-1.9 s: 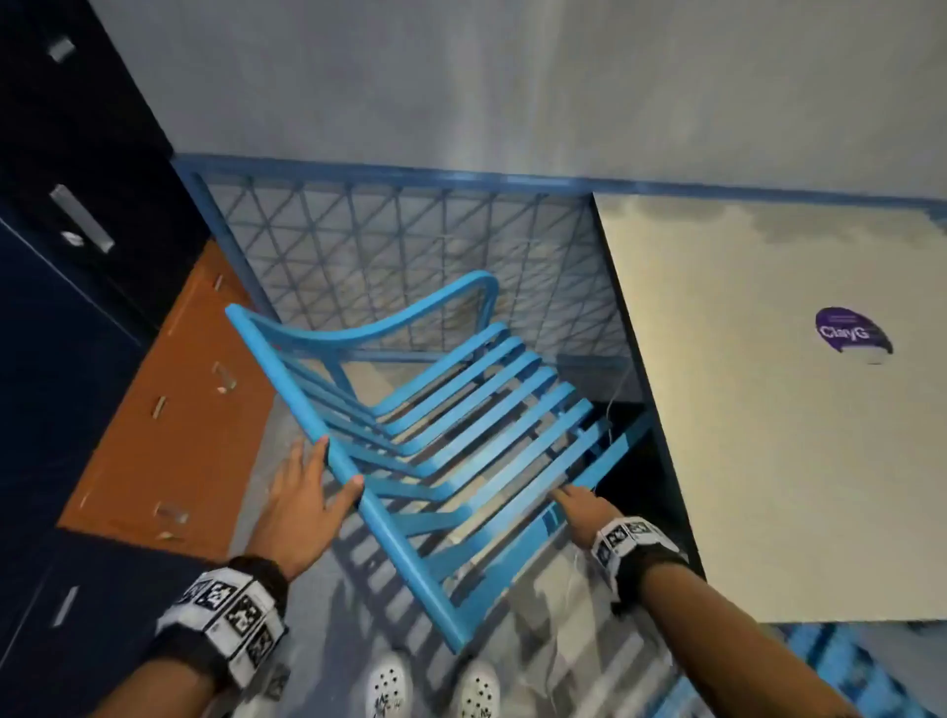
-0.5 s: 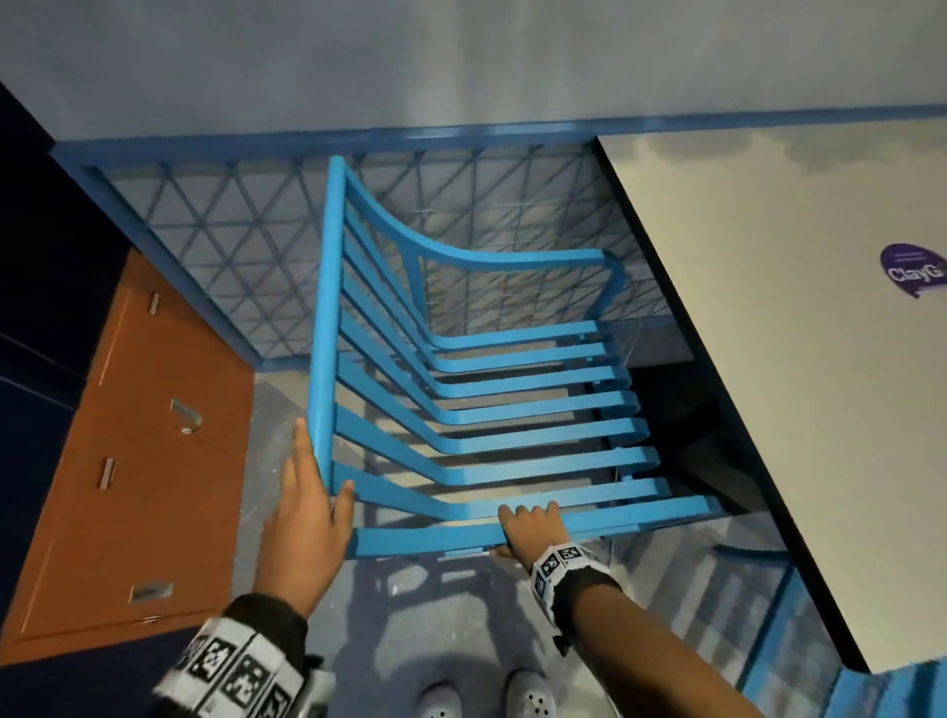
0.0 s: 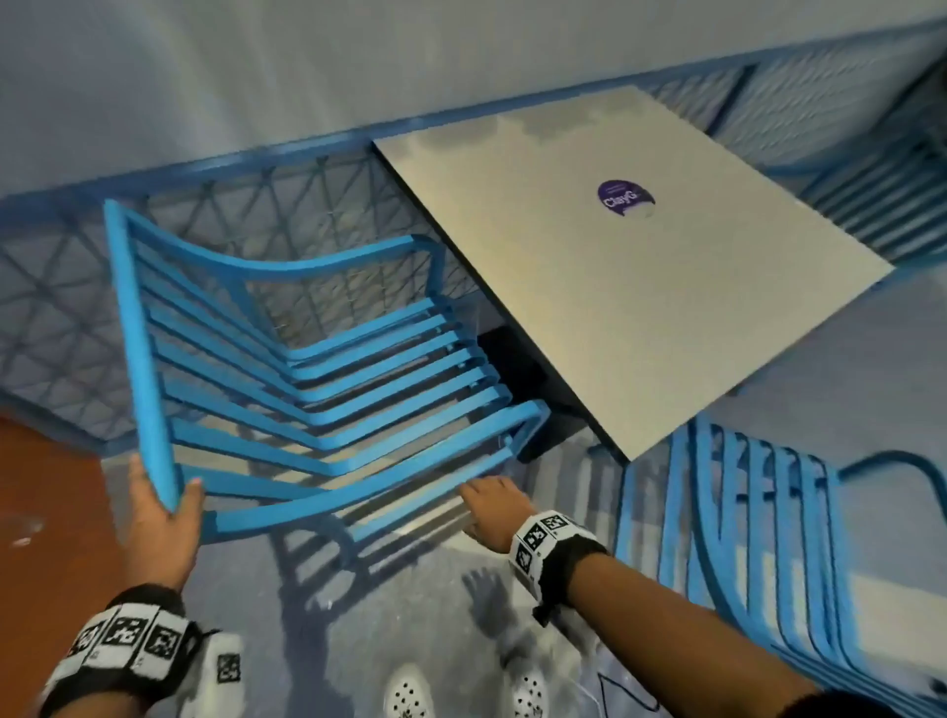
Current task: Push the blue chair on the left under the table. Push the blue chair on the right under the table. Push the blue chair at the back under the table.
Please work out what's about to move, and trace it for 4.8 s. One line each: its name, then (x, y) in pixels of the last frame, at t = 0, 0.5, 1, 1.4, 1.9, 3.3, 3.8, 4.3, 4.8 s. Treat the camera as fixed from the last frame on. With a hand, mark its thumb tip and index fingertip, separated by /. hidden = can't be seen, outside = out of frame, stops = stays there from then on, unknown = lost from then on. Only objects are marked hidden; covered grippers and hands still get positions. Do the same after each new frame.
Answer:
blue slatted armchair: (318, 392) (353, 410) stops
blue slatted armchair: (784, 548) (784, 548) (779, 569) (743, 561) (724, 520) (720, 516) (721, 452) stops
left hand: (184, 492)/(136, 466) (566, 697)/(537, 619) outside outside outside outside unknown
right hand: (477, 523)/(472, 485) outside/(840, 671) outside outside outside outside unknown

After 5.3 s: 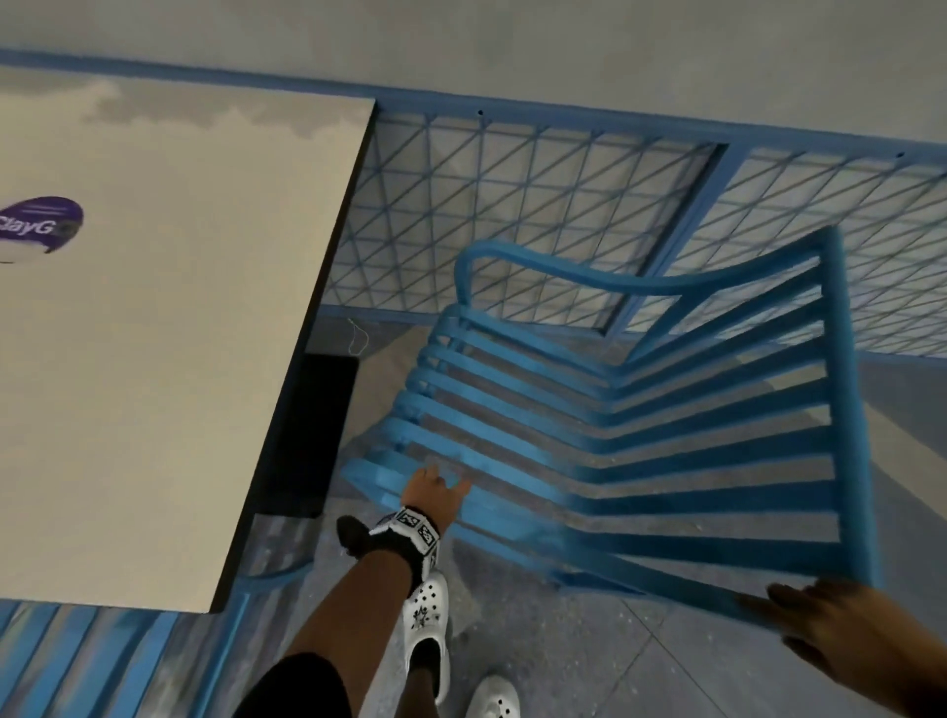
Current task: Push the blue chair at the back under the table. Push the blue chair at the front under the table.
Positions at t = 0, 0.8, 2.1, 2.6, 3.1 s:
blue slatted armchair: (89, 659) (89, 659) (89, 659) (89, 659) outside
blue slatted armchair: (592, 437) (533, 374) (532, 369) (506, 361) (506, 361)
left hand: (447, 496)/(450, 477) (392, 512)/(403, 472) (379, 507)/(392, 462) outside unknown
right hand: (772, 643)/(755, 614) (692, 493)/(679, 476) (672, 506)/(653, 491) unknown

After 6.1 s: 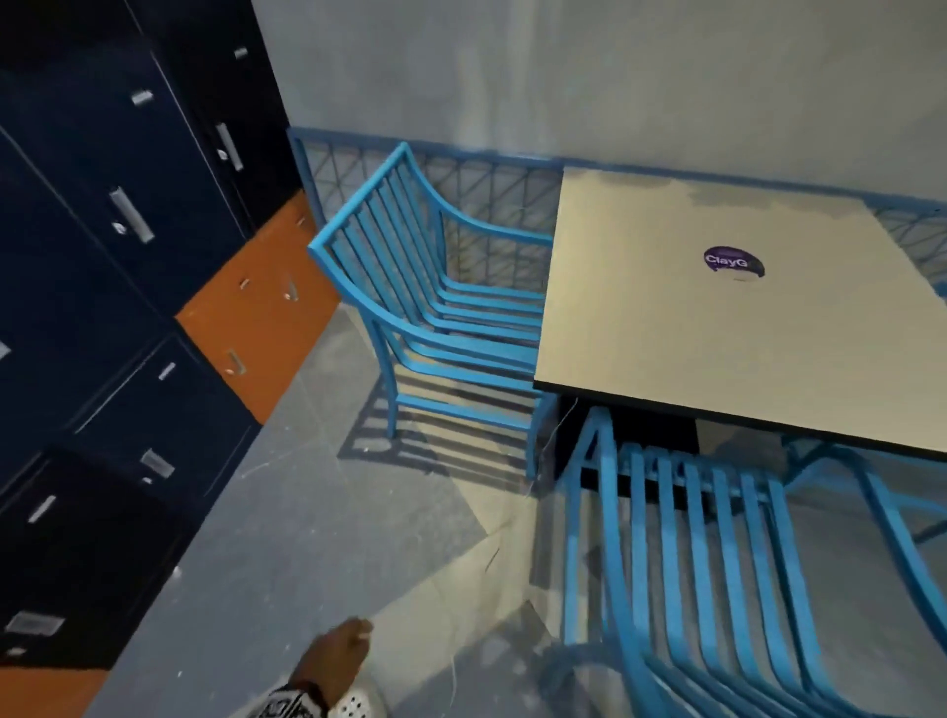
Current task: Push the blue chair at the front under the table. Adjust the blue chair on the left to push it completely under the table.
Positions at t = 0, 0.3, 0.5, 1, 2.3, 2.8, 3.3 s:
blue slatted armchair: (444, 303) (444, 303) (444, 303) (433, 271) (432, 262) stops

